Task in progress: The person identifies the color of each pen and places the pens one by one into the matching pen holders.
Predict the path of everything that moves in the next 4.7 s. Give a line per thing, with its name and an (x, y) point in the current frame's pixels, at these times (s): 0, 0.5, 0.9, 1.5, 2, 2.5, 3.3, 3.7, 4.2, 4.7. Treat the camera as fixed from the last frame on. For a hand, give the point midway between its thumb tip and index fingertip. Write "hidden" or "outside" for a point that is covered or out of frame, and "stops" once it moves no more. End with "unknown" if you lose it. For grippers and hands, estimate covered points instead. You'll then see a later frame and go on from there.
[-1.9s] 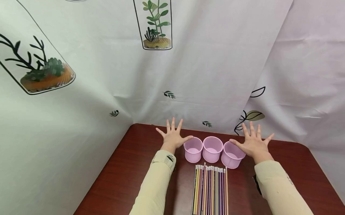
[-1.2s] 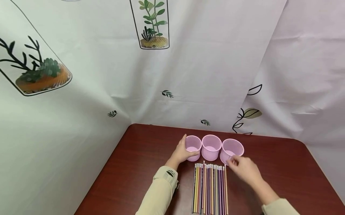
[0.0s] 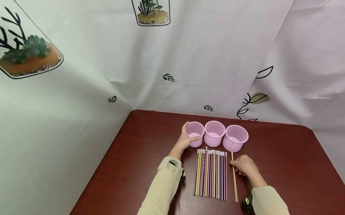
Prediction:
tan wooden pencil: (234, 176) (234, 174) (234, 171) (235, 162) (243, 144) (244, 130) (248, 110) (247, 112) (246, 124) (247, 130)
right hand: (233, 168) (232, 163) (233, 160) (236, 150) (243, 131) (246, 117) (252, 99) (252, 104) (254, 118) (253, 127)

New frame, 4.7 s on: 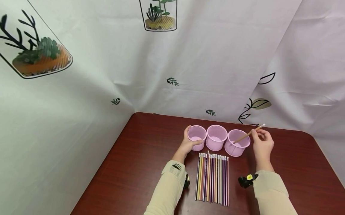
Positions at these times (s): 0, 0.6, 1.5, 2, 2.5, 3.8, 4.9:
right hand: (255, 131) (252, 134) (254, 137) (262, 131) (226, 160) (220, 172) (220, 170)

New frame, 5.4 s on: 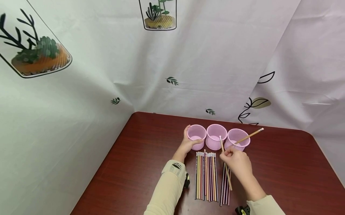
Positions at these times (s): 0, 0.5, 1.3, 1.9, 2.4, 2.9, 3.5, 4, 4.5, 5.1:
tan wooden pencil: (226, 163) (231, 147) (245, 127) (251, 126) (253, 133) (252, 136) (251, 138) stops
right hand: (223, 157) (231, 142) (248, 123) (257, 122) (260, 128) (258, 134) (255, 138) (251, 139) (212, 166) (215, 168)

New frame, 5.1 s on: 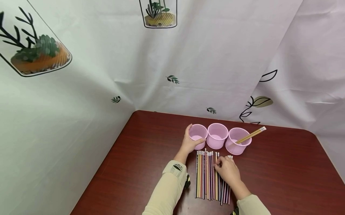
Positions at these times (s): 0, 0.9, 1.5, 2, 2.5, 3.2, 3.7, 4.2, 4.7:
tan wooden pencil: (217, 176) (216, 175) (217, 172) (221, 164) (227, 153) (244, 134) (252, 128) (254, 131) (254, 136)
right hand: (215, 167) (216, 169) (217, 165) (220, 156) (231, 142) (255, 122) (266, 120) (266, 124) (262, 133)

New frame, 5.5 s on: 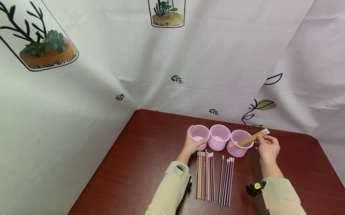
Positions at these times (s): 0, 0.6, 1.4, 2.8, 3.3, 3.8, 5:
tan wooden pencil: (208, 176) (208, 176) (208, 176) (208, 176) (210, 177) (210, 177) (221, 160)
right hand: (262, 137) (262, 137) (259, 134) (207, 167) (210, 168) (209, 169) (222, 151)

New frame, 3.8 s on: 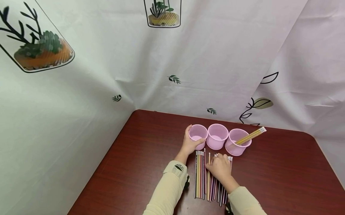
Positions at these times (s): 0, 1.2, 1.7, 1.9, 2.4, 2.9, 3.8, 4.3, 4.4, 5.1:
tan wooden pencil: (209, 176) (219, 159) (227, 150) (231, 146) (244, 132) (258, 128) (252, 137) (253, 139) (252, 139) (249, 139)
right hand: (208, 168) (220, 150) (230, 139) (235, 134) (253, 121) (271, 121) (259, 135) (259, 136) (259, 136) (262, 135)

